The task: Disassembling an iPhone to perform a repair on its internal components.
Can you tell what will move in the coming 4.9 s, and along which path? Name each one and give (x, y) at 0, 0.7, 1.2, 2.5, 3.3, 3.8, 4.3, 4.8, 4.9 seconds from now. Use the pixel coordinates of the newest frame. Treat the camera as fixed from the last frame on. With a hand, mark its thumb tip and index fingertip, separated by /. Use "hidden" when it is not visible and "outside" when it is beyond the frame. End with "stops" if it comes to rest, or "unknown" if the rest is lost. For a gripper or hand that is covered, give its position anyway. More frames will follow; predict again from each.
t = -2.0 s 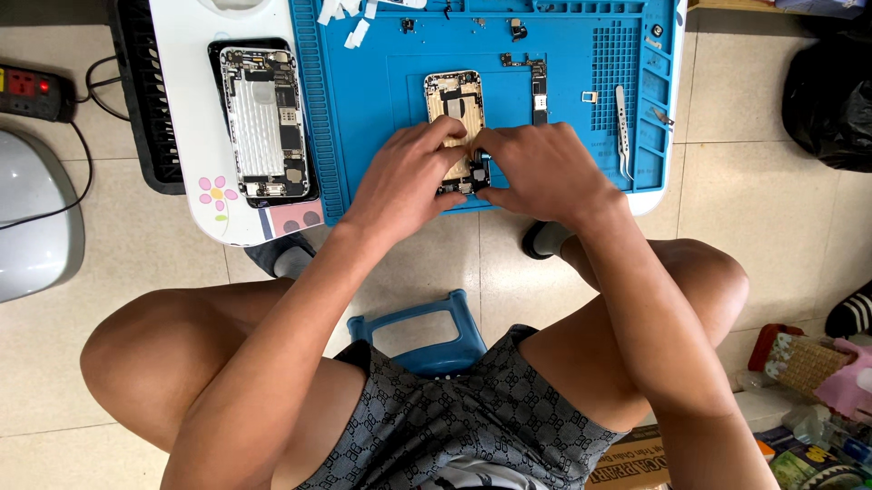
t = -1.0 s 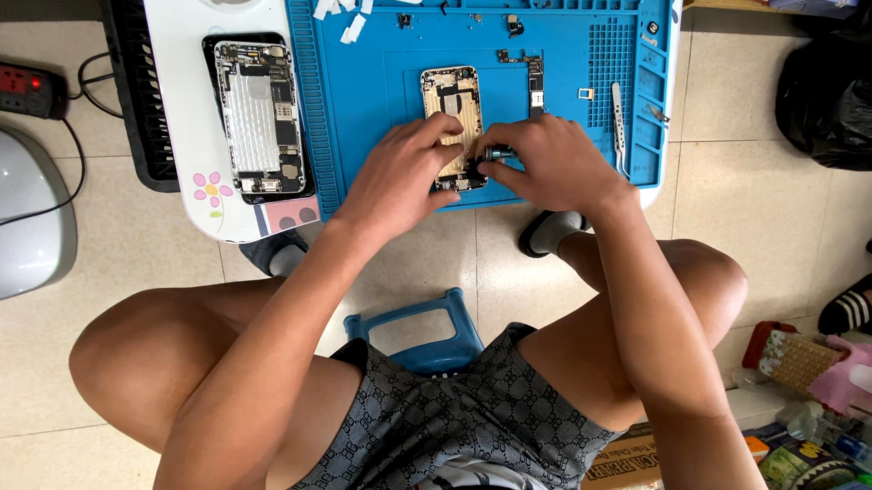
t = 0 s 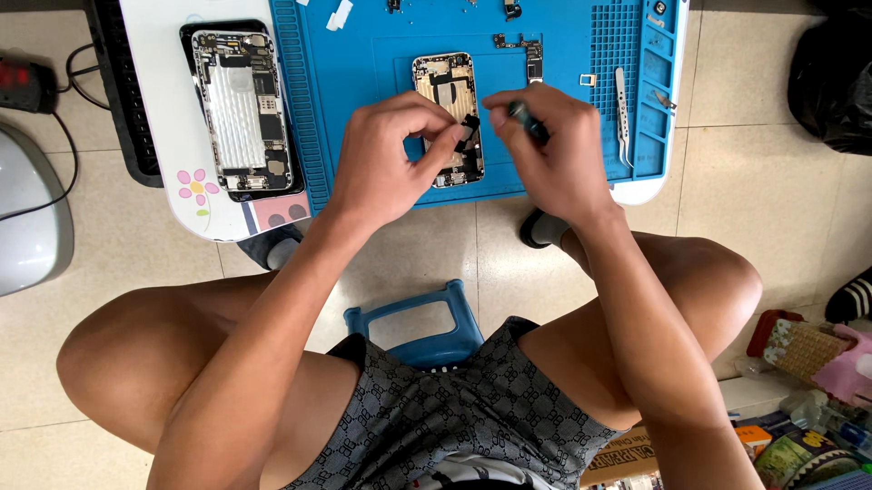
small black speaker module: (467, 133) (492, 107) (497, 106) (532, 139) (539, 149) stops
teal precision screwdriver: (526, 121) (501, 153) (495, 151) (650, 134) (695, 114) (708, 113) (700, 115) (690, 119) (684, 115)
left hand: (460, 129)/(459, 139) (486, 108)/(484, 109) (492, 107)/(486, 111) (530, 133)/(532, 127) (537, 163)/(526, 154) (544, 169)/(536, 141) (547, 161)/(534, 132) (548, 162)/(534, 135) (562, 169)/(544, 128)
right hand: (497, 110)/(483, 104) (495, 144)/(492, 150) (491, 141)/(488, 148) (670, 90)/(632, 130) (701, 85)/(663, 109) (709, 86)/(667, 113) (702, 90)/(660, 114) (693, 91)/(649, 119) (694, 88)/(647, 116)

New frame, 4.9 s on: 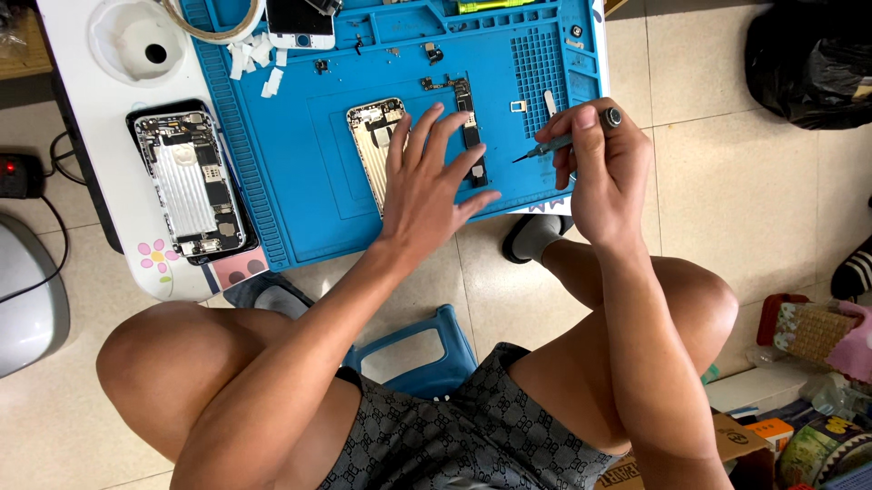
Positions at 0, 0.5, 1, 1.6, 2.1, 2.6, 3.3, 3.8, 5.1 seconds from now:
teal precision screwdriver: (563, 139) (510, 151) (541, 131) (595, 43) (573, 22) (575, 46) stops
curved metal tweezers: (555, 122) (555, 122) (555, 122) (555, 122) (555, 122) (555, 122) (556, 106) (550, 140) (493, 201)
left hand: (502, 191)/(480, 154) (483, 184)/(479, 174) (457, 176)/(454, 178) (465, 187)/(455, 179) (449, 183)/(440, 174) (440, 176)/(434, 181) (450, 171)/(447, 173) stops
right hand: (586, 108)/(555, 136) (556, 109)/(528, 141) (592, 82)/(555, 118) (608, 50)/(616, 45) (594, 50)/(600, 39) (572, 122)/(578, 125) (559, 123)/(559, 120) (522, 141)/(532, 135) (487, 194)/(481, 184)

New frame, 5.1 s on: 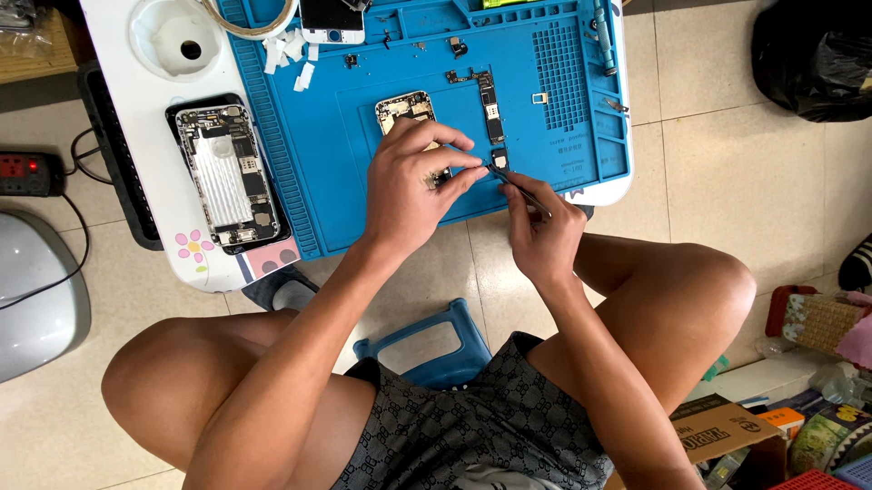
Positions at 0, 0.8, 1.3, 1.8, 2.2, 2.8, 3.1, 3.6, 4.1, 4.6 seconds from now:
curved metal tweezers: (520, 192) (521, 190) (523, 189) (522, 187) (522, 188) (557, 182) (567, 189) (554, 214) (554, 218) (550, 223)
left hand: (480, 165)/(479, 164) (480, 165)/(478, 166) (482, 167)/(479, 166) (482, 167)/(481, 166) (482, 165)/(481, 166) (481, 167)/(479, 166) (483, 172)/(482, 172) (494, 207)/(490, 201) (489, 216)/(486, 205) (487, 216)/(484, 208)
right hand: (513, 186)/(507, 176) (513, 186)/(507, 176) (515, 182)/(511, 173) (517, 181)/(511, 172) (515, 182)/(511, 173) (537, 175)/(543, 165) (546, 180)/(544, 179) (527, 214)/(539, 211) (521, 217)/(532, 214) (513, 218)/(524, 220)

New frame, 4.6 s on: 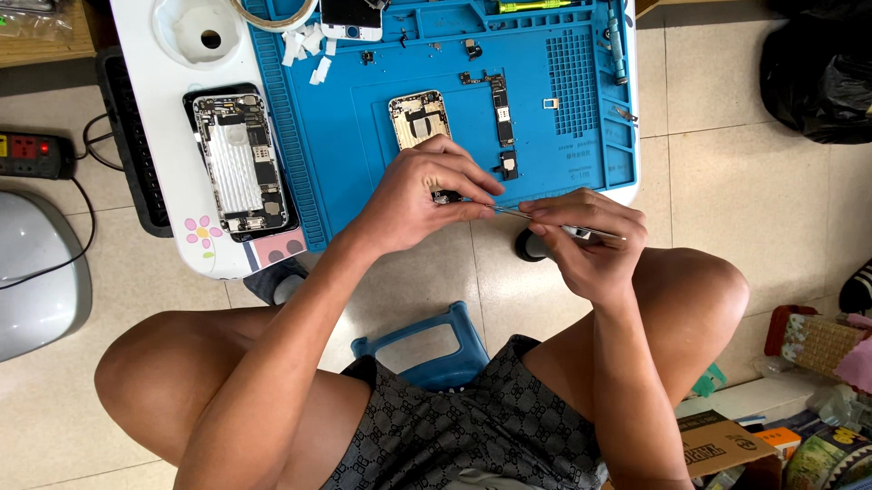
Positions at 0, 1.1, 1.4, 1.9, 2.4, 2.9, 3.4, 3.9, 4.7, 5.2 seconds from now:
curved metal tweezers: (560, 223) (565, 226) (568, 227) (557, 234) (557, 226) (563, 233) (556, 242) (557, 244) (556, 239) (570, 209)
left hand: (496, 217)/(494, 208) (501, 215)/(502, 206) (501, 215)/(502, 204) (500, 217)/(501, 207) (501, 208)/(502, 200) (504, 211)/(505, 201) (504, 214)/(505, 203) (503, 215)/(502, 205) (505, 216)/(507, 205) (499, 199)/(509, 178)
right hand: (522, 219)/(533, 222) (531, 219)/(536, 223) (534, 221)/(539, 224) (526, 224)/(527, 231) (533, 215)/(530, 223) (534, 221)/(536, 232) (534, 230)/(531, 242) (538, 231)/(532, 244) (533, 228)/(530, 241) (544, 201)/(550, 205)

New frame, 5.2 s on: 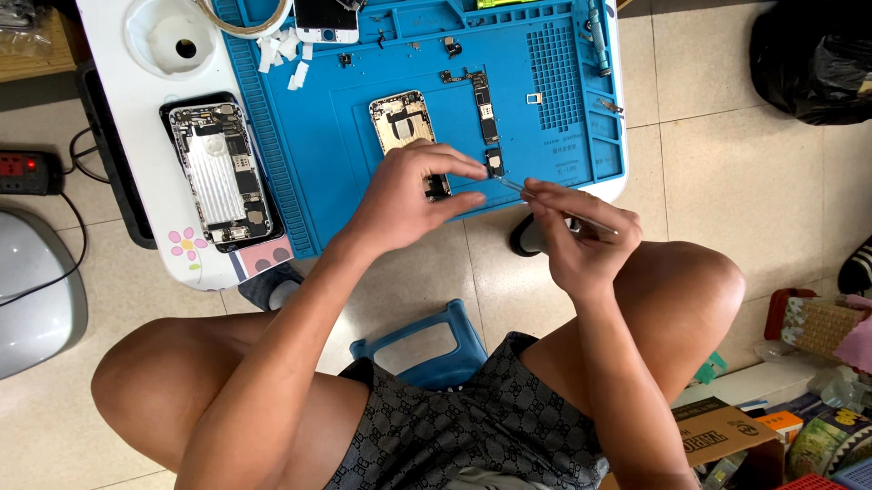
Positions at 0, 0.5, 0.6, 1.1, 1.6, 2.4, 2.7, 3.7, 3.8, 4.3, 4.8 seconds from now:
curved metal tweezers: (555, 206) (529, 189) stops
left hand: (483, 197)/(492, 176) (460, 194)/(466, 162) stops
right hand: (528, 198)/(534, 202) (508, 182)/(515, 178) (506, 180)/(511, 176) stops

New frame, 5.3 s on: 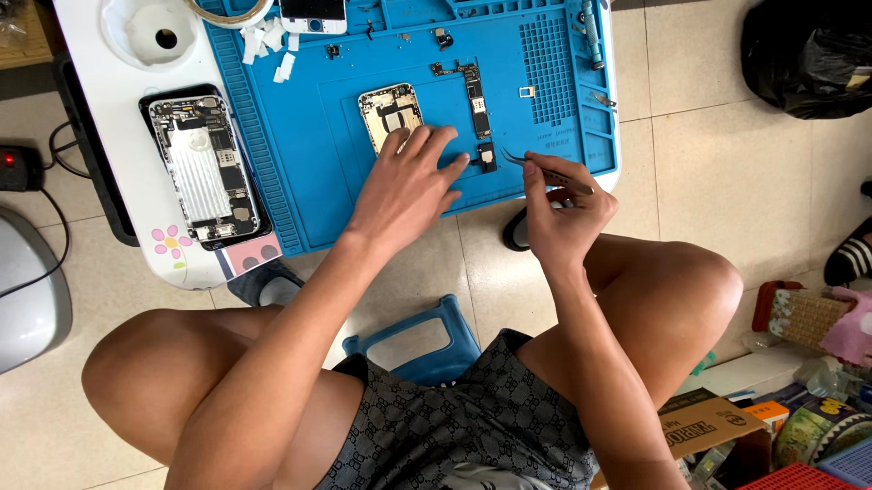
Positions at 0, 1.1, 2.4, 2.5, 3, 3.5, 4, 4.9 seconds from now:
curved metal tweezers: (549, 174) (539, 176) (508, 186) (509, 185) (507, 183) (513, 185) (519, 201) (555, 184)
left hand: (450, 193)/(458, 165) (451, 193)/(460, 165) (451, 192)/(459, 156) (450, 192)/(459, 156) (453, 189)/(461, 154) (460, 177)/(463, 155) (476, 146)/(487, 154) (472, 150)/(480, 141)
right hand: (530, 162)/(530, 160) (520, 165)/(519, 163) (491, 179)/(492, 175) (491, 178)/(492, 174) (488, 177)/(491, 173) (495, 173)/(495, 170) (500, 179)/(499, 188) (532, 172)/(539, 171)

